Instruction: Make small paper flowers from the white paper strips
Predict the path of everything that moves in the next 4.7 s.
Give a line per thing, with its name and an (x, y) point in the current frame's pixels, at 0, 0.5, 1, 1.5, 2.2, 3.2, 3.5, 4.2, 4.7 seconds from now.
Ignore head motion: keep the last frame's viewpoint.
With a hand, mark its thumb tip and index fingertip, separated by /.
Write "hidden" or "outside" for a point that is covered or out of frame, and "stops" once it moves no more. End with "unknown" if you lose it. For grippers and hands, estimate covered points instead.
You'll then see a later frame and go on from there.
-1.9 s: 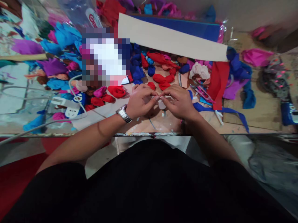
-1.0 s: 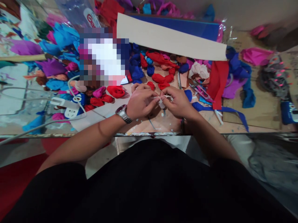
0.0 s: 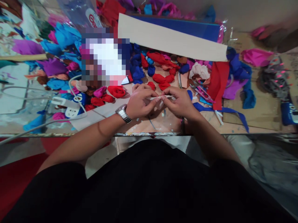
left hand: (160, 100)/(158, 100) (161, 101)/(159, 102) (158, 97)/(155, 98) (159, 100)/(156, 101) (156, 99)/(155, 100) (159, 96)/(155, 99) (160, 99)/(156, 100) (157, 99)/(157, 101) (149, 96)/(158, 95)

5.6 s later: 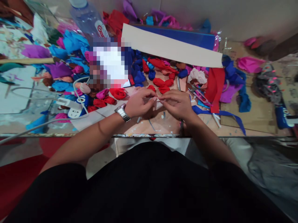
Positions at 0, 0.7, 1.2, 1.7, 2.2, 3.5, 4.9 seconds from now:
right hand: (161, 102)/(158, 100) (160, 101)/(159, 99) (160, 101)/(159, 99) (160, 100)/(161, 99) (163, 98)/(164, 99) (161, 99)/(160, 98) (160, 101)/(159, 100)

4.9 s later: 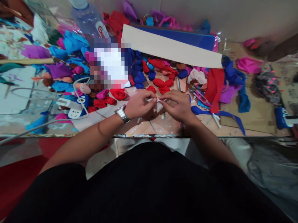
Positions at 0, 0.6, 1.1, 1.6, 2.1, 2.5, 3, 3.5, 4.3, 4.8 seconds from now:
left hand: (159, 99)/(155, 102) (158, 99)/(155, 102) (158, 100)/(156, 101) (159, 100)/(157, 101) (160, 101)/(157, 102) (160, 102)/(158, 102) (159, 102)/(157, 102) (160, 104)/(158, 102) (160, 107)/(155, 106) (154, 99)/(156, 97)
right hand: (161, 101)/(159, 100) (160, 102)/(159, 100) (159, 101)/(159, 101) (159, 100)/(160, 101) (159, 100)/(160, 101) (160, 101)/(160, 103) (160, 101)/(160, 101) (161, 100)/(161, 102) (160, 103)/(160, 104) (165, 98)/(166, 99)

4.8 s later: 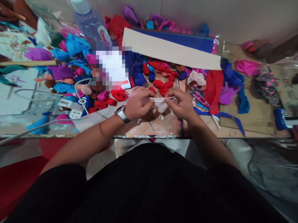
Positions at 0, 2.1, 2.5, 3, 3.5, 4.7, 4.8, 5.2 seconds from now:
white crepe paper strip: (111, 112) (123, 103) (103, 104) (112, 100) stops
left hand: (154, 101)/(155, 99) (89, 55)/(95, 57) (145, 92)/(148, 93) (160, 101)/(157, 102) (160, 103)/(155, 105) (155, 102)/(153, 105) (154, 102)/(153, 105) (153, 102)/(153, 105)
right hand: (165, 99)/(166, 100) (171, 101)/(171, 102) (165, 103)/(164, 103) (161, 101)/(161, 101) (160, 103)/(159, 103) (159, 103)/(158, 102) stops

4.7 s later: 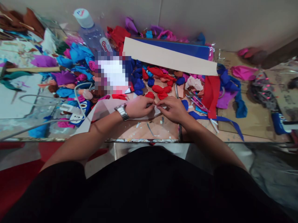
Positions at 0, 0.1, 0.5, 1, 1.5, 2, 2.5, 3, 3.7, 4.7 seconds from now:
left hand: (154, 106)/(152, 109) (153, 107)/(152, 109) (151, 107)/(151, 109) (153, 106)/(150, 110) (155, 105)/(151, 110) (155, 105)/(151, 109) (155, 106)/(151, 109) (154, 105)/(151, 109) (149, 103)/(148, 107) (148, 104)/(148, 106)
right hand: (158, 107)/(156, 107) (158, 107)/(156, 107) (158, 107)/(156, 106) (157, 107)/(156, 107) (158, 107)/(155, 107) (158, 106)/(157, 106) (157, 107)/(157, 106) (158, 106)/(158, 105) (162, 105)/(161, 102) (158, 106)/(155, 106)

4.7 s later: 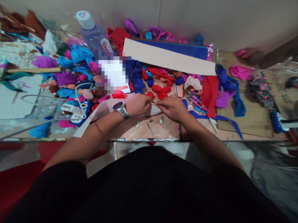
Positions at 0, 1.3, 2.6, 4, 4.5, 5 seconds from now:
left hand: (148, 103)/(148, 106) (155, 104)/(153, 107) (157, 106)/(154, 107) stops

